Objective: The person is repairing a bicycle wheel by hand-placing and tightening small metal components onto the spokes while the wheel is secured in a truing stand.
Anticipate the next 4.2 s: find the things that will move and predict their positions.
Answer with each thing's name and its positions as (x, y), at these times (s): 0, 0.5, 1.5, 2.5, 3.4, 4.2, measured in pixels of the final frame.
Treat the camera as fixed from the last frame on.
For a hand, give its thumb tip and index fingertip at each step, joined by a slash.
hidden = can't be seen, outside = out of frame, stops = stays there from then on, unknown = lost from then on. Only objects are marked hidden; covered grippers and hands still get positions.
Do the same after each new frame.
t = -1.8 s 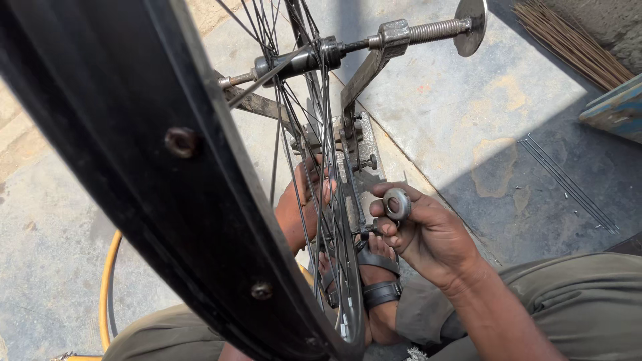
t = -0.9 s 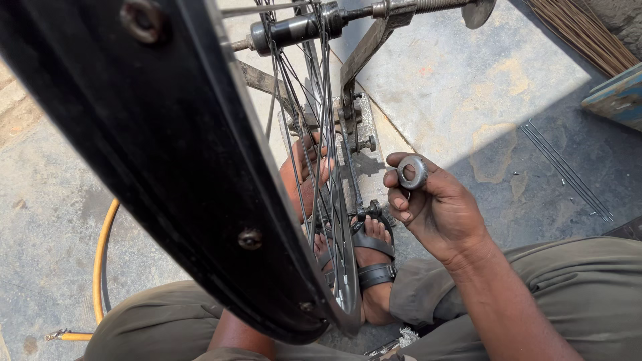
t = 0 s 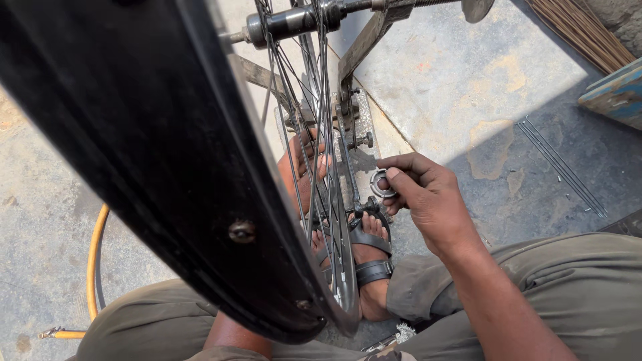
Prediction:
round metal spoke wrench: (384, 183) (349, 202) (341, 209) (344, 213) stops
black spoked bicycle wheel: (294, 22) (296, 37) (297, 38) (301, 18) (305, 20) (305, 23)
left hand: (327, 153)/(316, 134) (332, 156)/(324, 136) (334, 157)/(326, 138) (337, 159)/(323, 139) (339, 164)/(325, 141) (340, 165)/(329, 141)
right hand: (390, 171)/(379, 166) (346, 200)/(342, 190) (342, 213)/(338, 199) (354, 218)/(335, 190) (331, 235)/(343, 197) (350, 202)/(348, 198)

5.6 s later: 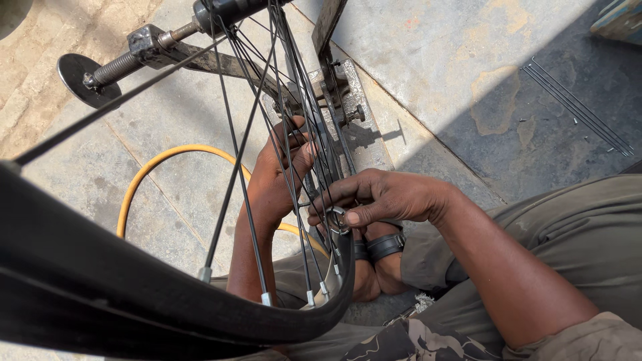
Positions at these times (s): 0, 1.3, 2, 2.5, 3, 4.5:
round metal spoke wrench: (338, 220) (348, 167) (340, 202) (336, 206) hidden hidden
black spoked bicycle wheel: (239, 8) (247, 4) outside (243, 0) (273, 68) (343, 103)
left hand: (315, 146)/(302, 122) (314, 160)/(301, 141) (291, 151)/(299, 144) (295, 155)/(302, 148) (323, 186)/(328, 168) (332, 181)/(350, 181)
right hand: (344, 223)/(315, 207) (344, 176)/(346, 155) (340, 213)/(335, 188) (335, 209)/(327, 195) (347, 194)/(347, 186) (306, 197)/(305, 180)

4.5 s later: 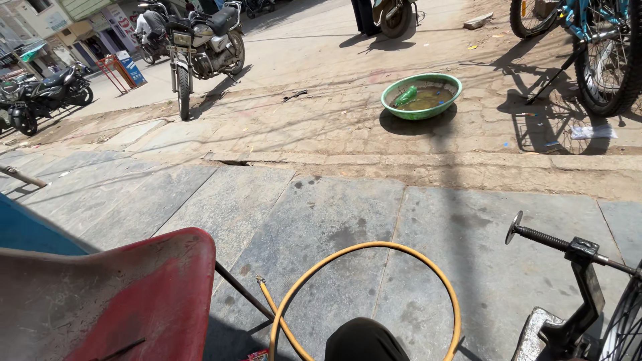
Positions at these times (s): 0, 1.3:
black spoked bicycle wheel: (628, 326) (620, 225)
left hand: (571, 359)/outside (557, 317)/(539, 315)
right hand: (457, 332)/(461, 319) outside

